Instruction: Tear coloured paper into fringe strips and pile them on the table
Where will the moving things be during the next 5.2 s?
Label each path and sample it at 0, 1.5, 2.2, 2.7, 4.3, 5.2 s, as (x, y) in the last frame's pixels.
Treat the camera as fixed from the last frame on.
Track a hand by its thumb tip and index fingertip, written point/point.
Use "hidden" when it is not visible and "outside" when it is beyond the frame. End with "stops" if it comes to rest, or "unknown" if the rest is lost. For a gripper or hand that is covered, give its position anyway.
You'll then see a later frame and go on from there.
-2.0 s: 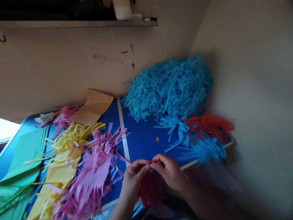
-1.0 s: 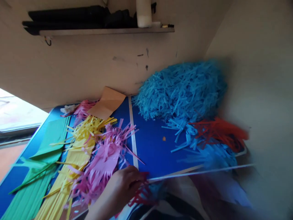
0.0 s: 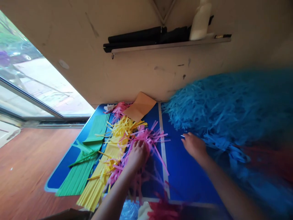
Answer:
pink fringed paper sheet: (139, 150) (139, 145) (141, 145) (144, 144) (160, 137) (208, 147)
left hand: (145, 150)/(147, 144) (144, 154)/(143, 155) (142, 152)/(140, 151) (144, 151)/(142, 151) (137, 154)/(138, 156) (193, 139)/(195, 142)
right hand: (183, 139)/(182, 137) (143, 148)/(146, 151) (142, 146)/(146, 151) (145, 148)/(146, 152) (154, 173)/(154, 171) (209, 142)/(208, 140)

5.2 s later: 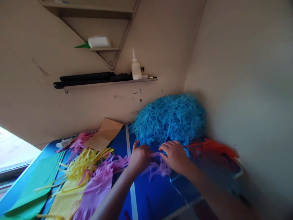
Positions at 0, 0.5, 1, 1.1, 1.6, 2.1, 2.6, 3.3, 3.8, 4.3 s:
pink fringed paper sheet: (155, 158) (134, 168) (152, 178) (154, 178) (148, 178) (148, 179) (148, 179) stops
left hand: (151, 153)/(154, 155) (121, 173)/(130, 163) (139, 193)/(148, 181) (141, 194)/(150, 180) (140, 185)/(142, 187) (137, 182)/(138, 187) (137, 181)/(137, 181) (143, 188)/(144, 184) (136, 185)/(139, 188) (137, 180)/(136, 187)

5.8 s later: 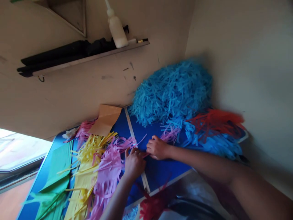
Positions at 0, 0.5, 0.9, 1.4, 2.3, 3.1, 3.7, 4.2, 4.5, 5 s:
pink fringed paper sheet: (146, 155) (148, 151) (148, 152) (148, 153) (147, 153) (152, 154) (154, 152) (148, 152) (143, 151) (148, 181)
left hand: (143, 159)/(147, 154) (139, 160)/(144, 160) (140, 157)/(142, 159) (140, 157)/(141, 160) (144, 155)/(146, 156) (143, 158)/(144, 159) (147, 158)/(152, 155) (146, 154)/(149, 157) (138, 154)/(142, 153) (141, 166)/(145, 166)
right hand: (150, 156)/(150, 152) (156, 147)/(157, 147) (154, 146)/(156, 147) (155, 146)/(157, 147) (148, 151)/(151, 151) (159, 150)/(160, 150) (159, 149)/(161, 148) (150, 151)/(153, 152) (142, 150)/(146, 155) (144, 165)/(148, 164)

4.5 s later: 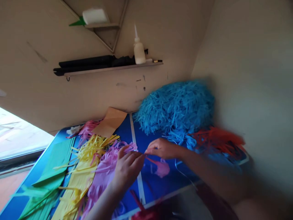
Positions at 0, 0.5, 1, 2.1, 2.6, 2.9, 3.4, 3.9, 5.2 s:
pink fringed paper sheet: (146, 157) (152, 188) (150, 175) (156, 176) (151, 190) (148, 190) (147, 194) (151, 186) (157, 190)
left hand: (142, 160)/(146, 160) (145, 171)/(149, 171) (148, 174)/(150, 172) (152, 173)/(154, 175) (144, 170)/(146, 170) (137, 168)/(138, 176) (147, 167)/(147, 171) (150, 170)/(152, 172) (157, 179)/(158, 179)
right hand: (146, 156)/(148, 162) (149, 170)/(151, 170) (154, 165)/(156, 167) (156, 172)/(158, 174) (155, 152)/(154, 151) (165, 135)/(163, 136) (160, 141)/(158, 141) (154, 168)/(155, 166) (157, 174)/(160, 176)

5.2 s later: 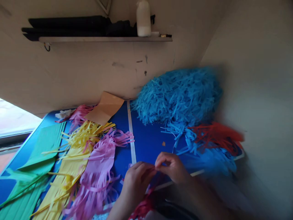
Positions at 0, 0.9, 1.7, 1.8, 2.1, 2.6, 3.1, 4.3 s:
pink fringed paper sheet: (151, 180) (147, 176) (145, 178) (146, 179) (149, 181) (138, 195) (143, 202) (143, 202)
yellow fringed paper sheet: (73, 164) (73, 164) (73, 164) (73, 164) (73, 164) (73, 164) (74, 171) (80, 157)
left hand: (153, 171)/(154, 171) (150, 167)/(150, 170) (143, 160)/(141, 159) (144, 160)/(142, 160) (147, 165)/(147, 166) (163, 207)/(162, 208) (75, 166)/(85, 162) (91, 150)/(88, 151)
right hand: (154, 167)/(157, 169) (156, 156)/(156, 155) (149, 155)/(149, 157) (147, 158)/(148, 161) (147, 163)/(145, 157) unknown

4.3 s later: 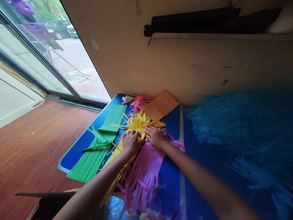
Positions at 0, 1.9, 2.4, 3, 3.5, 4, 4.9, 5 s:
yellow fringed paper sheet: (135, 139) (104, 84) (165, 140) (196, 175) (201, 176) stops
left hand: (144, 138)/(140, 137) (102, 77)/(98, 78) (156, 150)/(170, 138) (190, 193)/(202, 184) (195, 194)/(205, 191) (193, 171)/(190, 174) stops

